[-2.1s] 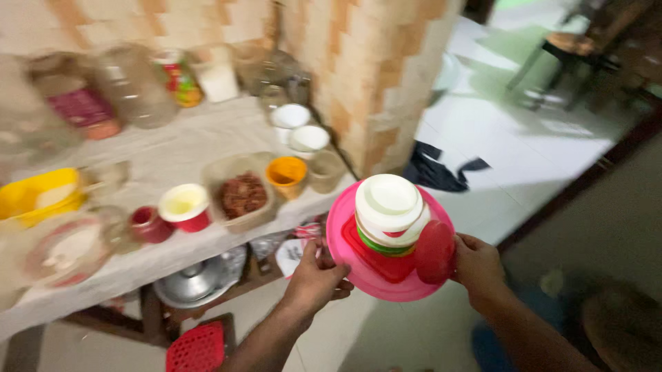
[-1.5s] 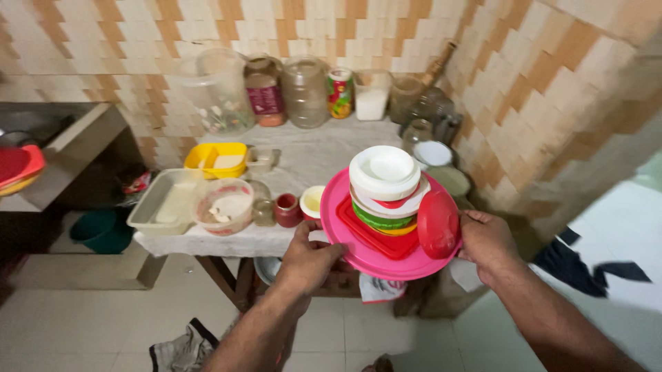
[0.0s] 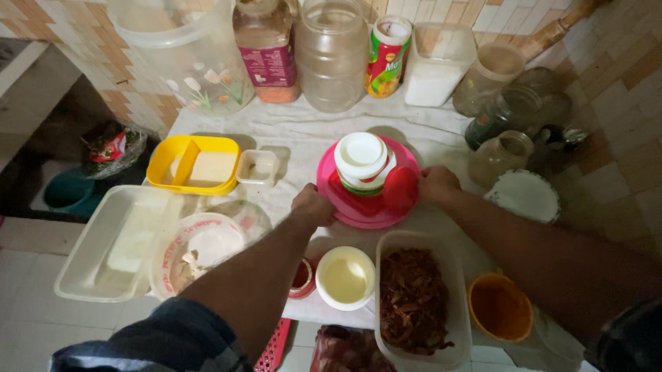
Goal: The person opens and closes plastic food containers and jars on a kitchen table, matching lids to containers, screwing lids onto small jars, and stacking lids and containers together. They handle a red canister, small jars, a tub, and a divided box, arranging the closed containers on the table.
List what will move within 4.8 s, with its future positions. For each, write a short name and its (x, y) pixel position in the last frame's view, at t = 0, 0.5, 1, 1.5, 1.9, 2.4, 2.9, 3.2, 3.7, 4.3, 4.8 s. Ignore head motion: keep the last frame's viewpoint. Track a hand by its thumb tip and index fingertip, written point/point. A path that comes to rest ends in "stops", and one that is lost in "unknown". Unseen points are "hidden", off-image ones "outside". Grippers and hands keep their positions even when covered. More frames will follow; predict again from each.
white screw lid: (361, 154) (363, 157) (363, 157) (352, 169) (361, 161) (341, 208) (334, 290) (348, 288) (331, 294) (332, 301) (334, 306)
red canister with white rim: (345, 278) (345, 278) (345, 278) (345, 278) (345, 278) (345, 278) (345, 278) (345, 278) (340, 287) (335, 289) (334, 293)
left hand: (332, 205)/(322, 197) (333, 196)/(307, 179) (305, 255)/(290, 247) (226, 326)/(214, 318) (226, 325)/(215, 317) (285, 307)/(271, 297) (291, 302)/(308, 280) (294, 306)/(313, 289) (354, 327)/(314, 300) (356, 313)/(317, 298) (335, 325)/(313, 298)
right hand: (416, 177)/(421, 178) (423, 175)/(425, 184) (441, 205)/(439, 200) (349, 189)/(366, 142) (352, 177)/(375, 131) (339, 232)/(352, 165) (346, 313)/(325, 217) (353, 312)/(332, 211) (340, 311)/(315, 237) (353, 325)/(321, 251) (352, 323)/(318, 257)

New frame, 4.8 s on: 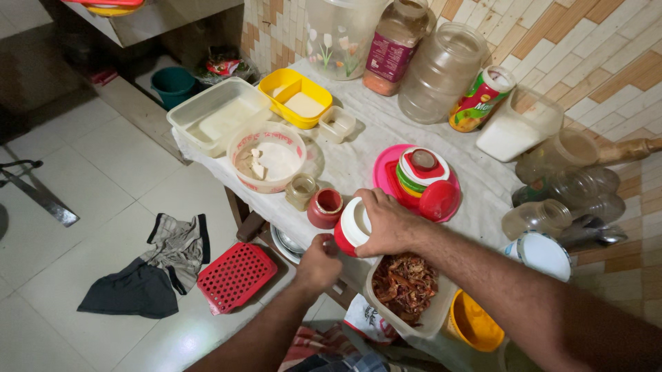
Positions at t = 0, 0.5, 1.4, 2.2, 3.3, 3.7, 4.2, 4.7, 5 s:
white screw lid: (361, 220) (362, 228) (325, 256) (278, 224) (148, 308) (214, 258) (194, 298) (202, 268) (186, 298)
red canister with white rim: (353, 231) (351, 236) (303, 256) (250, 234) (189, 281) (206, 258) (210, 284) (210, 277) (201, 286)
left hand: (336, 262)/(329, 236) (327, 237)/(335, 241) (269, 224)/(319, 235) (214, 209)/(257, 196) (145, 241)/(215, 249) (160, 231)/(221, 219) (191, 237)/(251, 250) (180, 241)/(239, 243) (179, 233)/(244, 251)
right hand: (359, 253)/(359, 195) (363, 260)/(354, 198) (337, 290)/(305, 218) (255, 235)/(293, 176) (202, 358)/(150, 244) (193, 263)/(262, 213) (220, 343)/(182, 256) (191, 278)/(231, 209) (190, 331)/(173, 259)

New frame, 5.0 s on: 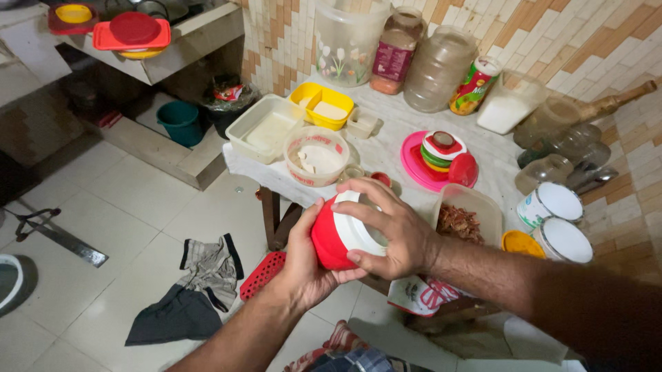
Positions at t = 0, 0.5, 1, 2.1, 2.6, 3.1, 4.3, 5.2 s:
white screw lid: (361, 224) (370, 231) (381, 252) (409, 198) (415, 196) (415, 196) hidden hidden
red canister with white rim: (339, 235) (346, 244) (362, 262) (402, 207) (407, 207) stops
red domed lid: (463, 170) (463, 170) (463, 170) (463, 170) (463, 165) (462, 165) (413, 193) (412, 192)
left hand: (314, 199)/(356, 210) (322, 210)/(358, 220) (338, 228)/(381, 261) (404, 231)/(388, 213) (408, 230)/(387, 209) (419, 228)/(388, 196) (429, 219)/(391, 190) (434, 218)/(394, 193)
right hand: (353, 257)/(338, 205) (363, 257)/(358, 210) (385, 290)/(357, 219) (412, 226)/(403, 175) (449, 166)/(475, 144) (449, 174)/(475, 154) (426, 219)/(395, 174) (421, 217)/(410, 166)

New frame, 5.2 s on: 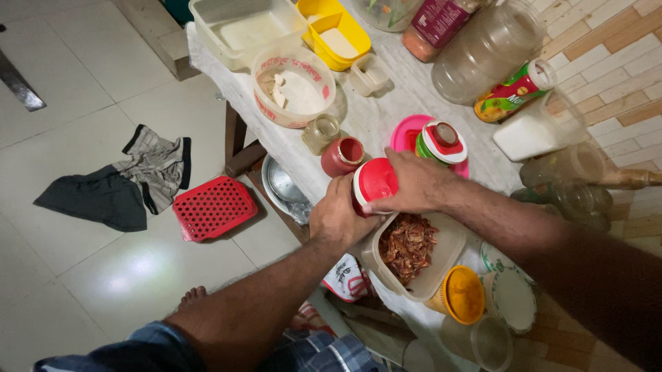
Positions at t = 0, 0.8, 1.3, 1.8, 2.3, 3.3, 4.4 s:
right hand: (372, 212)/(391, 150) (383, 213)/(381, 150) (362, 196)/(402, 168) (370, 203)/(397, 163) (387, 223)/(369, 157) (364, 188)/(412, 187) (387, 222)/(376, 166)

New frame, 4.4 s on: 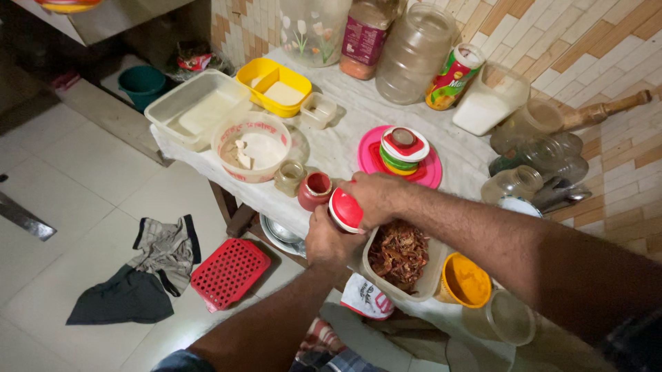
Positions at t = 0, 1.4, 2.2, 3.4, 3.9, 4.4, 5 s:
small translucent lid: (403, 136) (403, 136) (403, 136) (398, 138) (394, 129) (315, 186) (261, 222)
small dark red lid: hidden hidden hidden (398, 143) (393, 134) (310, 189) (229, 206)
left hand: (368, 233)/(330, 207) (371, 230)/(331, 210) (369, 230)/(333, 210) (281, 244)/(256, 228) (258, 219)/(235, 214) (298, 173)/(313, 174) (243, 219)/(222, 184)
right hand: (365, 236)/(339, 189) (358, 232)/(348, 181) (344, 225)/(352, 178) (402, 150)/(408, 138) (388, 144)/(393, 116) (315, 213)/(302, 166) (291, 192)/(255, 199)

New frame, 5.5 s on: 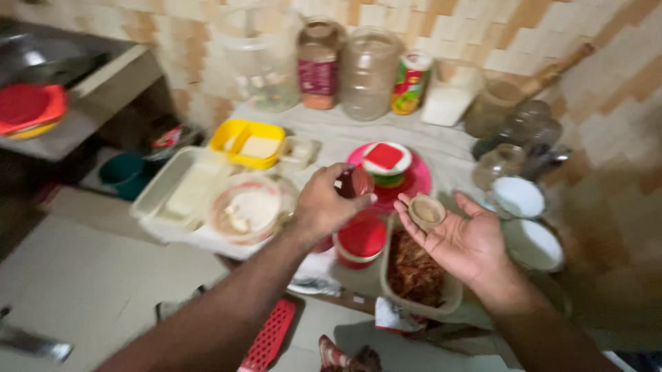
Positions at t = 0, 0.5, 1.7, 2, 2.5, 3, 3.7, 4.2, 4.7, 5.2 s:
small translucent lid: (426, 211) (465, 185) (304, 208) (279, 218) (269, 224) (274, 223) (269, 226) stops
small dark red lid: (355, 184) (393, 150) (381, 163) stops
small clear jar: (284, 226) (284, 226) (284, 226) (277, 245) (276, 245) (276, 243) stops
left hand: (371, 201)/(350, 170) (402, 167)/(387, 140) (287, 259)/(262, 246) (292, 250)/(263, 235) (291, 246)/(263, 229) (290, 242)/(264, 231) (291, 245)/(273, 238) stops
right hand: (457, 196)/(410, 198) (487, 179)/(457, 174) (302, 225)/(298, 196) (285, 235)/(276, 199) (276, 240)/(267, 200) (286, 236)/(277, 211) (281, 237)/(272, 213) (279, 240)/(289, 217) (281, 236)/(285, 213) (286, 240)/(281, 218)

